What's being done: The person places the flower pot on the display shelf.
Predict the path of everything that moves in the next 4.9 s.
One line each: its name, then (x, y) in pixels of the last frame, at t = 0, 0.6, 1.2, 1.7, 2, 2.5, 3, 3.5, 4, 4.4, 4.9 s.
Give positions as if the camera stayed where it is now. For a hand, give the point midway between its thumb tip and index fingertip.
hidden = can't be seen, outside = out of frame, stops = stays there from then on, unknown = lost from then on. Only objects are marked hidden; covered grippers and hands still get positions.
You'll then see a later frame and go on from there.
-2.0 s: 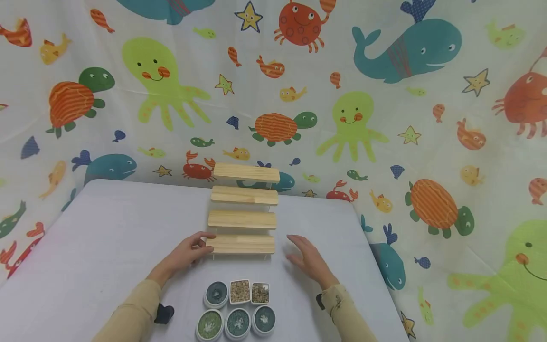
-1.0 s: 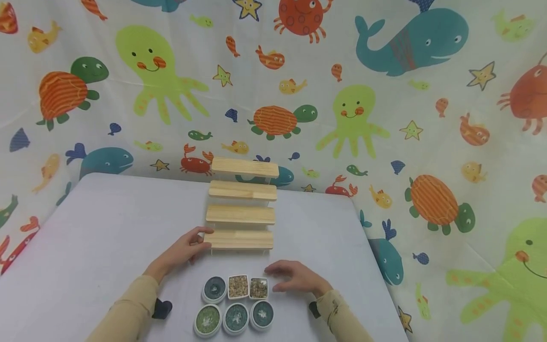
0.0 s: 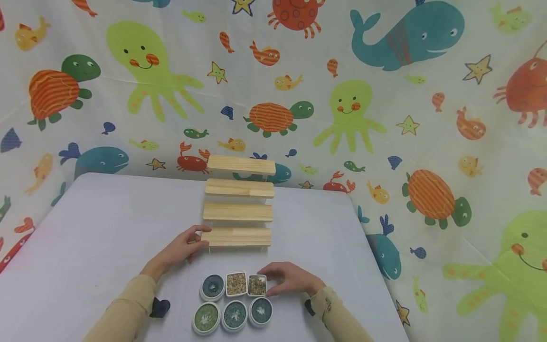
small square white pot with pebbles: (256, 286) (256, 285) (257, 281) (264, 263) (270, 249) (276, 230) (276, 212) (275, 199) (274, 187) (273, 178) (271, 170)
right hand: (257, 287) (255, 288) (256, 283) (262, 266) (267, 252) (274, 232) (274, 215) (274, 199) (272, 187) (272, 179) (270, 169)

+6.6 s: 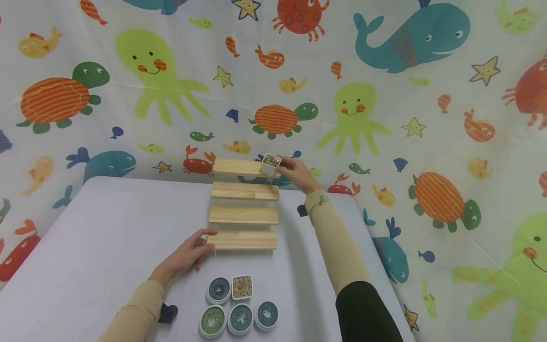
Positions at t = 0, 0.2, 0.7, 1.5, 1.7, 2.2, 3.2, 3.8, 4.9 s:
right hand: (270, 163) (270, 163) (279, 164) (288, 190) (286, 197) (279, 212) (270, 236) (258, 260) (244, 287)

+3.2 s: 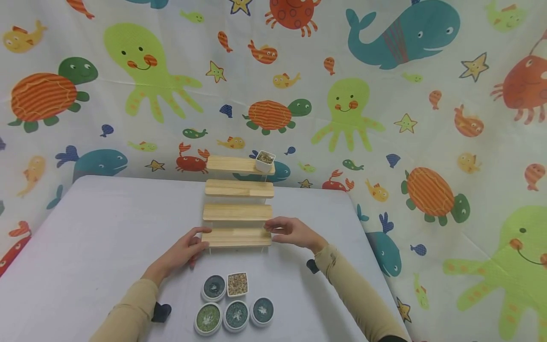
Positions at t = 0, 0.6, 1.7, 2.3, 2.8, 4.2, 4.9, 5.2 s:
larger square white pot with pebbles: (238, 284) (238, 284) (238, 284) (238, 284) (238, 283) (238, 245) (232, 212) (231, 200)
right hand: (264, 233) (252, 257) (239, 284) (236, 287) (237, 287) (236, 249) (231, 215) (231, 202)

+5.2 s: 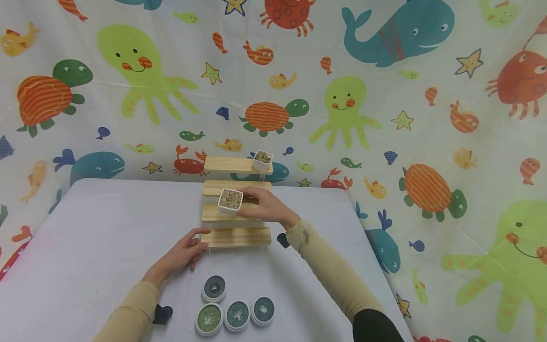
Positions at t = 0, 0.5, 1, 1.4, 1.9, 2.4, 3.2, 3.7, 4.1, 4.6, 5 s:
larger square white pot with pebbles: (230, 201) (230, 191) (227, 180) (227, 172) (227, 167) (227, 164) (226, 161) stops
right hand: (230, 204) (229, 194) (226, 184) (225, 176) (223, 172) (222, 170) (221, 166) (218, 164) (219, 165) (226, 174) (229, 182)

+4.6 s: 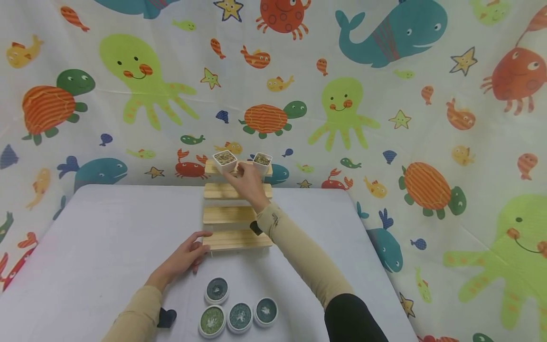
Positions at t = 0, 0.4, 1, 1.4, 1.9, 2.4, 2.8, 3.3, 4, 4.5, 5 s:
round white pot with dark teal filling: (216, 290) (216, 290) (216, 290) (216, 290) (216, 290) (216, 290) (216, 290) (217, 290) (218, 289) (221, 274) (221, 270)
right hand: (225, 175) (228, 183) (225, 207) (222, 228) (222, 256) (219, 278) (218, 287) (215, 291) (213, 292) (217, 276) (217, 272)

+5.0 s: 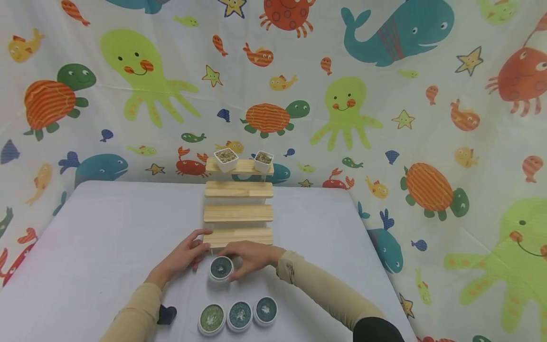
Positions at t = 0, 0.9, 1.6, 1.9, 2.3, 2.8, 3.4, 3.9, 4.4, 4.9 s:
round white pot with dark teal filling: (221, 269) (223, 238) (227, 217) (228, 208) (227, 201) (228, 191) (228, 186) stops
right hand: (218, 271) (219, 241) (221, 221) (221, 213) (222, 205) (220, 196) (222, 191) stops

